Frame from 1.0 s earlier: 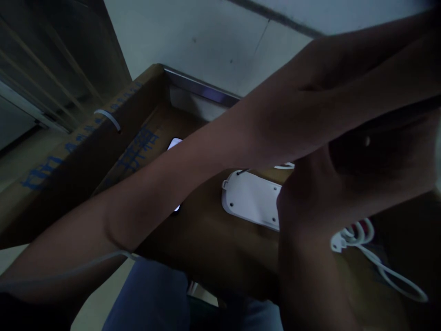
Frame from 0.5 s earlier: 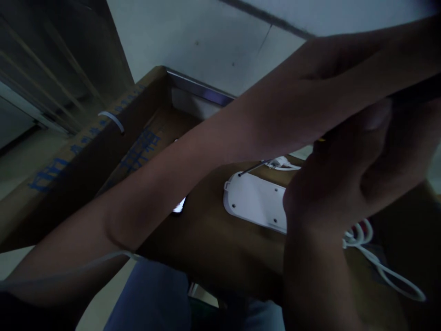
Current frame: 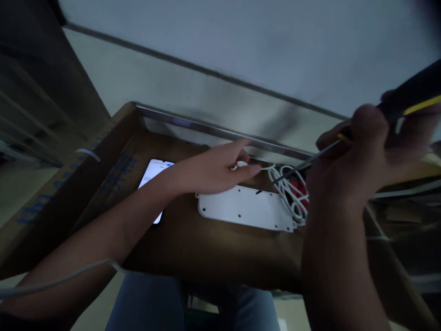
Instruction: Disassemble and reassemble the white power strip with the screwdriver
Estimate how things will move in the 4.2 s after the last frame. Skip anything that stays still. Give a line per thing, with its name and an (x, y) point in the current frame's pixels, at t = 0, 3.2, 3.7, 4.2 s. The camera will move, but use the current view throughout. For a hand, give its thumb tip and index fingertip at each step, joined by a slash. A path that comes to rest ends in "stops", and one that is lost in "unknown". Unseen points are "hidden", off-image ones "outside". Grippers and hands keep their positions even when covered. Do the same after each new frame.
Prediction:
left hand: (263, 171)/(256, 147) (236, 217)/(239, 178) (236, 215)/(236, 178) (291, 225)/(290, 184)

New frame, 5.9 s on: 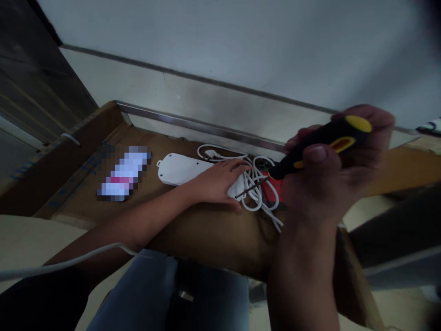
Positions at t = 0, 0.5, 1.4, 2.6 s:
black and yellow screwdriver: (302, 159) (302, 155) (298, 156) (292, 152)
left hand: (243, 211)/(254, 169) (241, 209)/(253, 173) (239, 209)/(239, 172) (241, 208)/(237, 174)
right hand: (302, 152)/(348, 115) (367, 136)/(319, 117) (375, 124)/(310, 127) (336, 128)/(292, 137)

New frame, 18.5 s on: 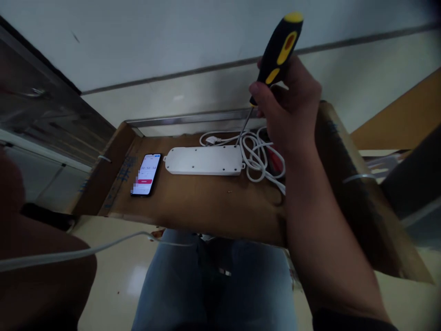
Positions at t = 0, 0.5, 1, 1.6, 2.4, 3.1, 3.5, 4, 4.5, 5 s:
black and yellow screwdriver: (269, 75) (262, 79) (250, 83) (234, 83) (238, 79) (228, 84) (221, 82) (229, 83) (229, 83) (228, 78)
right hand: (248, 85)/(256, 76) (246, 91)/(252, 81) (247, 94)/(253, 65) (224, 80)/(245, 52) (223, 52)/(252, 48) (210, 67)/(229, 50) (216, 77)/(222, 35) (223, 82)/(230, 20) (218, 74)/(235, 25) (227, 58)/(227, 27)

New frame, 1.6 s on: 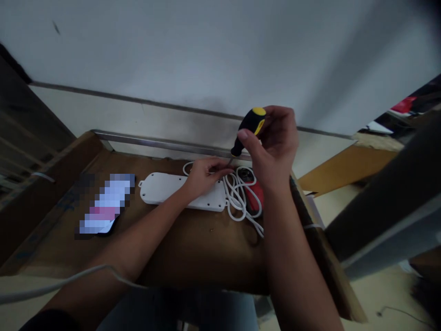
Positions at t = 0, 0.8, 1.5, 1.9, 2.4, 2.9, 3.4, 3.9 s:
left hand: (234, 170)/(231, 170) (229, 171)/(232, 169) (232, 171)/(226, 172) (230, 171)/(233, 171) (231, 172)/(233, 171) (232, 172)/(233, 170) (217, 154)/(229, 162) (212, 149)/(227, 160)
right hand: (236, 137)/(253, 119) (237, 114)/(256, 117) (225, 122)/(240, 113) (233, 135)/(240, 103) (237, 139)/(247, 95) (233, 131)/(250, 99) (241, 121)/(242, 98) (239, 117)/(245, 94)

